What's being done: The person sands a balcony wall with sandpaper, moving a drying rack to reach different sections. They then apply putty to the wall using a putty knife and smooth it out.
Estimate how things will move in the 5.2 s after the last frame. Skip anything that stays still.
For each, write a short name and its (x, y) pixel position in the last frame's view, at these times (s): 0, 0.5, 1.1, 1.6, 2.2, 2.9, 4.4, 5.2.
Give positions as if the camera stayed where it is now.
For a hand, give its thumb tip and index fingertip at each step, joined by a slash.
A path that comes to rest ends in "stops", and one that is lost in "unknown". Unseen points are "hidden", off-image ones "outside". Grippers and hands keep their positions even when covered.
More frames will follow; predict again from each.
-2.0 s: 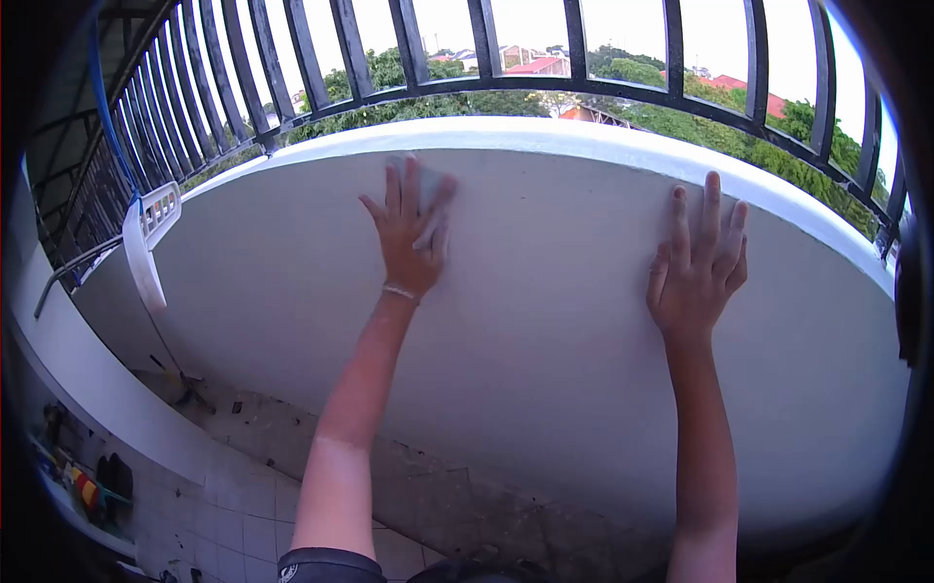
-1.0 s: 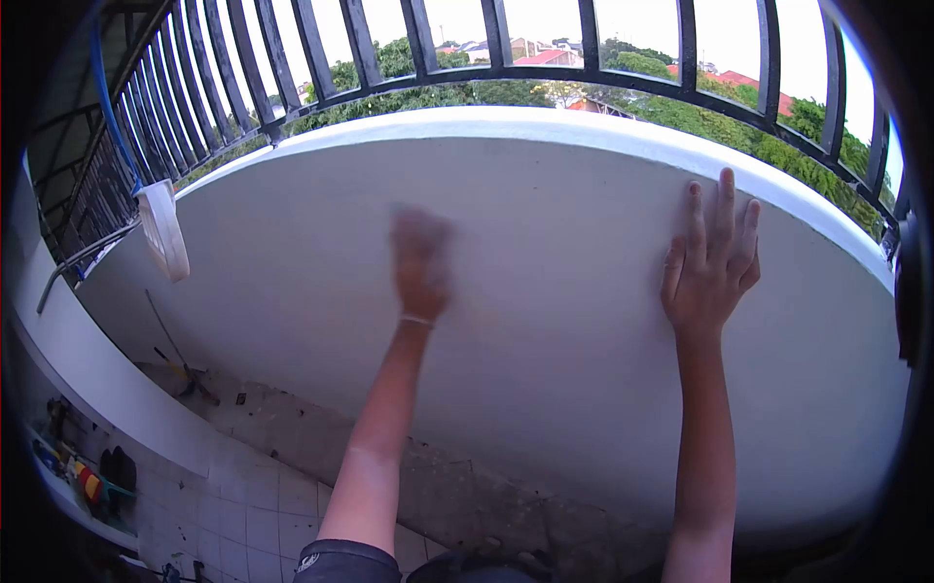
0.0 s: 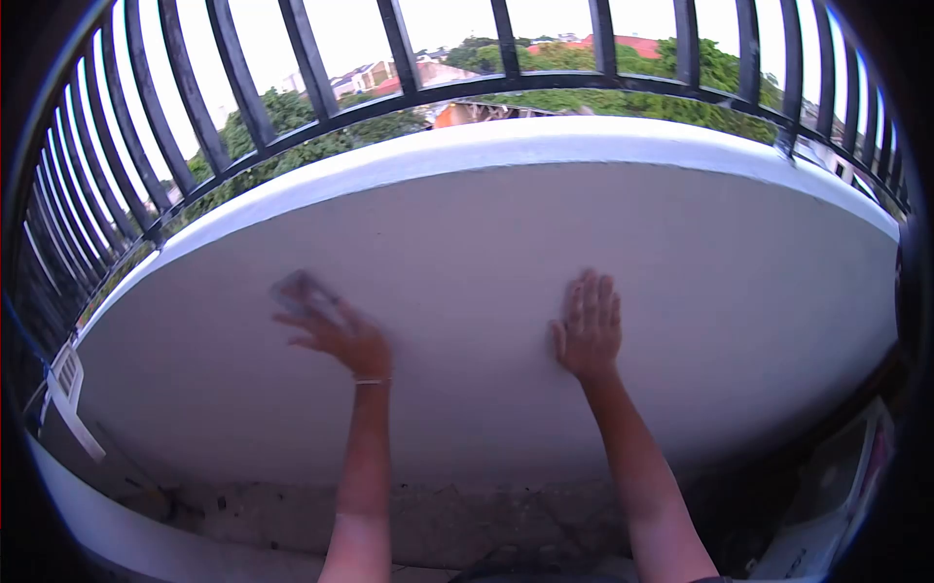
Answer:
folded piece of sandpaper: (306, 297) (449, 318) (455, 319) (506, 333) (495, 322) (417, 320) (529, 261) (538, 458)
left hand: (345, 299)/(297, 287) (448, 336)/(484, 321) (462, 333)/(490, 310) (531, 347)/(530, 317) (523, 335)/(533, 304) (440, 320)/(423, 288) (557, 289)/(567, 240) (520, 451)/(524, 445)
right hand: (554, 319)/(570, 281) (593, 451)/(613, 420) (654, 461)/(670, 433) (666, 227)/(673, 173) (668, 227)/(674, 175) (668, 227)/(674, 175) (676, 233)/(684, 177) (546, 445)/(544, 418)

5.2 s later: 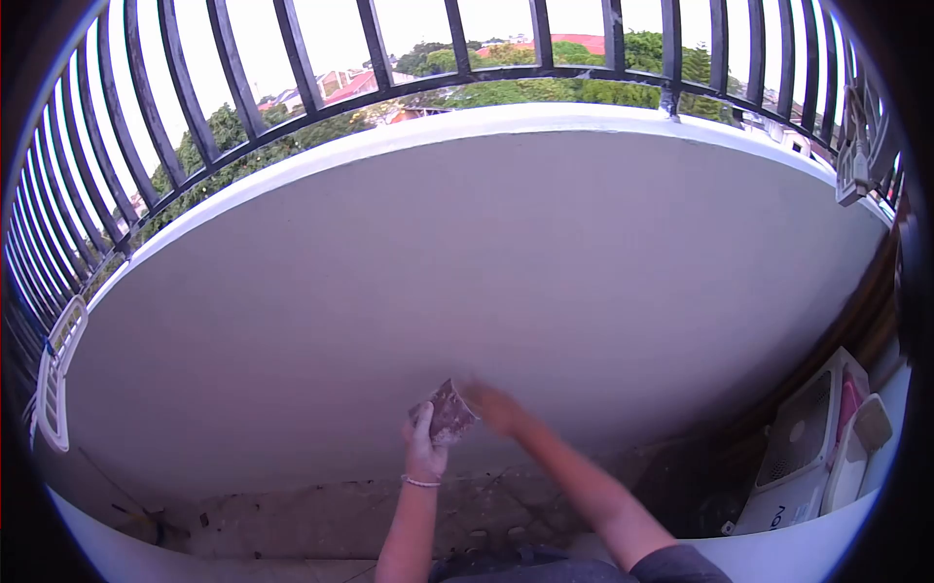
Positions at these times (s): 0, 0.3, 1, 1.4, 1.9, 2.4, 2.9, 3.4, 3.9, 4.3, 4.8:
folded piece of sandpaper: (445, 410) (534, 408) (480, 205) (598, 182) (614, 218) (619, 212) (618, 240) (602, 247) (568, 251) (590, 191) (570, 208)
left hand: (426, 403)/(431, 398) (529, 418)/(526, 412) (389, 191)/(380, 141) (383, 194)/(374, 147) (379, 194)/(372, 150) (374, 190)/(368, 150) stops
right hand: (458, 403)/(458, 381) (516, 423)/(525, 385) (440, 211)/(438, 170) (568, 169)/(609, 142) (597, 188)/(631, 165) (585, 196)/(617, 164) (603, 227)/(632, 200) (575, 238)/(584, 205) (535, 257)/(525, 227) (570, 185)/(591, 141) (538, 204)/(546, 162)

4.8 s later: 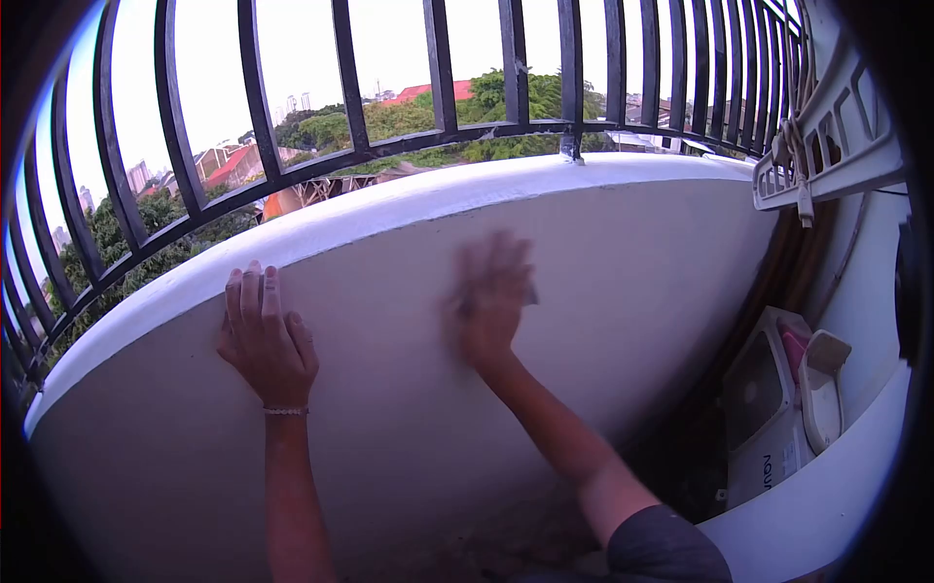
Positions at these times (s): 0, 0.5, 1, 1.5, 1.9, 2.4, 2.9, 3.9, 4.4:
folded piece of sandpaper: (498, 286) (557, 246) (586, 230) (515, 297) (422, 349) (328, 351) (321, 300) (622, 312) (541, 412)
left hand: (284, 313)/(266, 270) (283, 312)/(269, 268) (246, 378)/(226, 332) (224, 391)/(193, 352) (227, 398)/(193, 357) (227, 400)/(191, 359) (204, 408)/(166, 377) (178, 355)/(145, 359) (270, 286)/(212, 273)
right hand: (460, 287)/(464, 242) (535, 222)/(573, 194) (551, 218)/(575, 179) (480, 306)/(474, 272) (407, 366)/(377, 346) (312, 374)/(274, 346) (295, 324)/(261, 280) (609, 292)/(636, 288) (526, 421)/(531, 391)

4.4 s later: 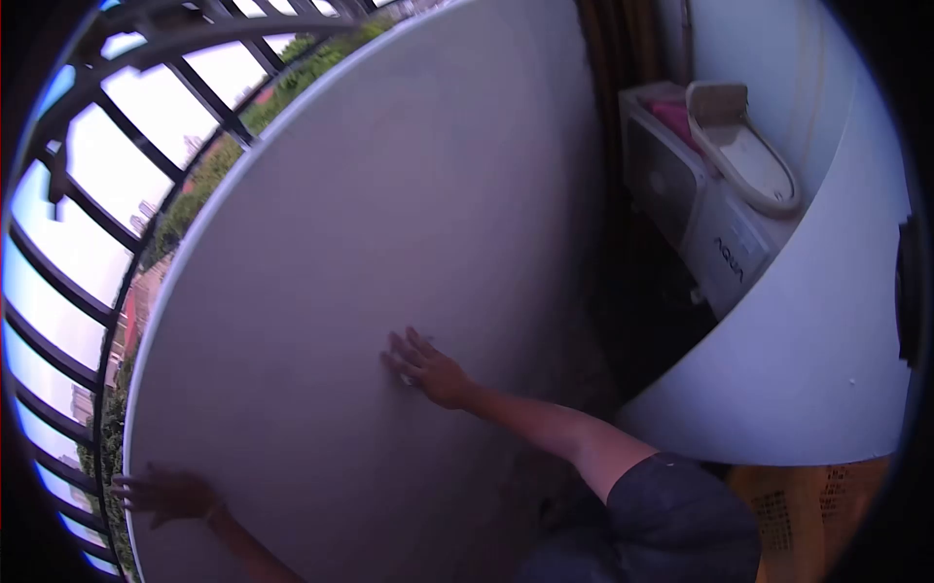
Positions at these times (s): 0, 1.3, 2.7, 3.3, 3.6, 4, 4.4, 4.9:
folded piece of sandpaper: (413, 361) (570, 356) (411, 84) (398, 107) (339, 148) (389, 82) (404, 153) (387, 198)
left hand: (145, 451)/(116, 477) (268, 265)/(254, 205) (257, 208)/(224, 193) (249, 201)/(214, 182) (252, 207)/(217, 185) (254, 206)/(215, 190) (274, 268)/(226, 248) (274, 317)/(224, 316)
right hand: (408, 377)/(387, 352) (561, 345)/(561, 344) (383, 94)/(392, 50) (378, 124)/(374, 84) (333, 178)/(303, 139) (363, 97)/(359, 60) (387, 178)/(366, 154) (385, 220)/(358, 196)

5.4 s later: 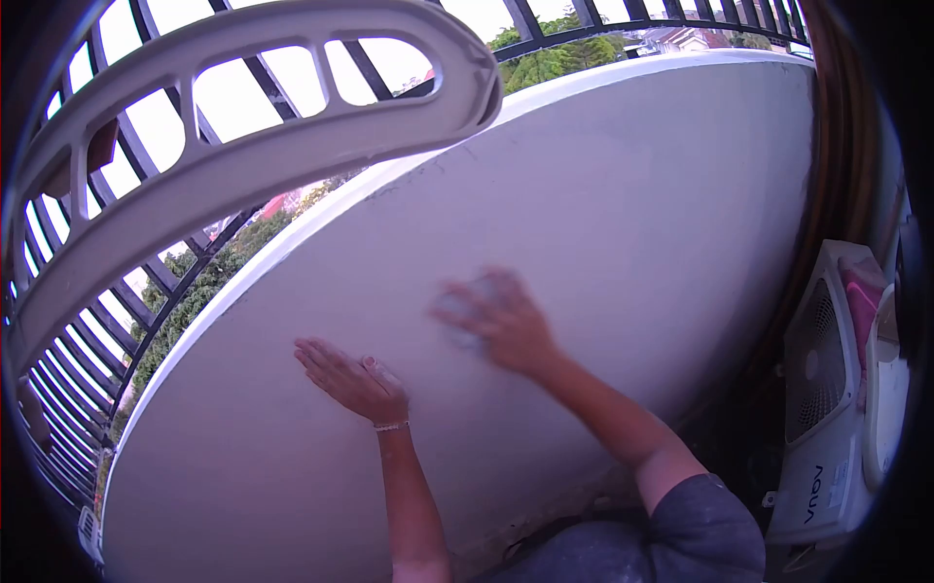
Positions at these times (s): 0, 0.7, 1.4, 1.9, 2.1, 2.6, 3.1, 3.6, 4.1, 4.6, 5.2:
folded piece of sandpaper: (474, 312) (552, 272) (661, 163) (657, 192) (624, 105) (691, 134) (732, 132) (750, 160) (746, 195) (723, 231) (684, 367)
left hand: (362, 358)/(311, 337) (362, 357)/(310, 339) (344, 378)/(293, 367) (404, 259)/(375, 199) (477, 236)/(446, 169) (477, 260)/(444, 201) (563, 180)/(555, 102) (624, 133)/(628, 74) (635, 142)/(643, 93) (634, 137)/(642, 90) (613, 262)/(640, 216)
right hand: (464, 333)/(436, 302) (526, 290)/(513, 251) (627, 162)/(655, 123) (629, 195)/(627, 155) (587, 104)/(598, 53) (660, 127)/(682, 91) (713, 121)/(730, 98) (736, 153)/(750, 130) (730, 195)/(742, 170) (705, 240)/(714, 207) (682, 370)/(680, 371)

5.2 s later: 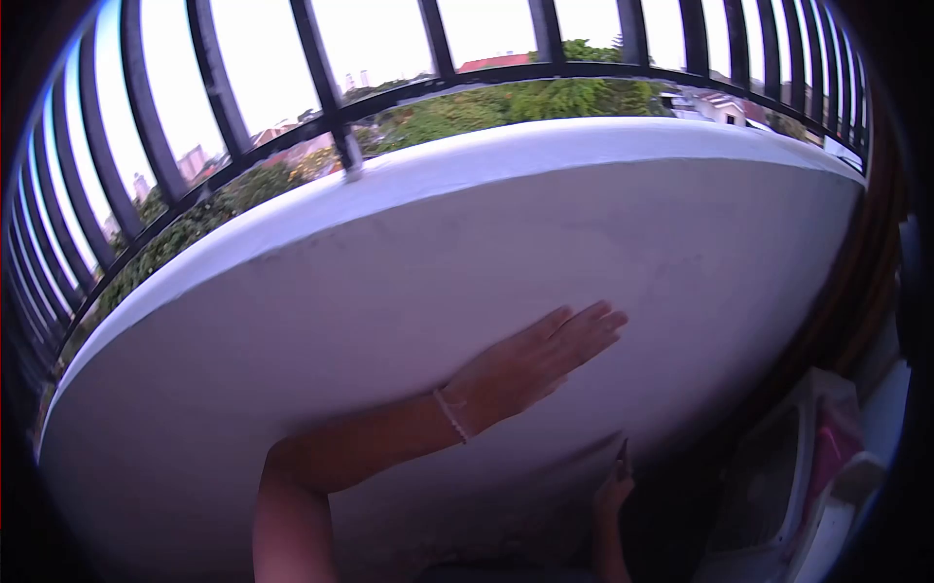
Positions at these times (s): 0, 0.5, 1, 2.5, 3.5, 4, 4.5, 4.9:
folded piece of sandpaper: (622, 458) (623, 453) (392, 392) (275, 404) (296, 394) (332, 375) (325, 379) (508, 284)
left hand: (563, 366)/(612, 327) (313, 429)/(292, 394) (199, 450)/(177, 425) (233, 460)/(181, 441) (205, 440)/(166, 422) (194, 369)/(157, 331) (235, 326)/(203, 281) (239, 326)/(195, 284)
right hand: (617, 462)/(617, 460) (610, 463)/(637, 428) (352, 375)/(387, 316) (269, 404)/(249, 390) (308, 402)/(261, 391) (340, 390)/(299, 370) (332, 389)/(288, 363) (450, 280)/(468, 229)

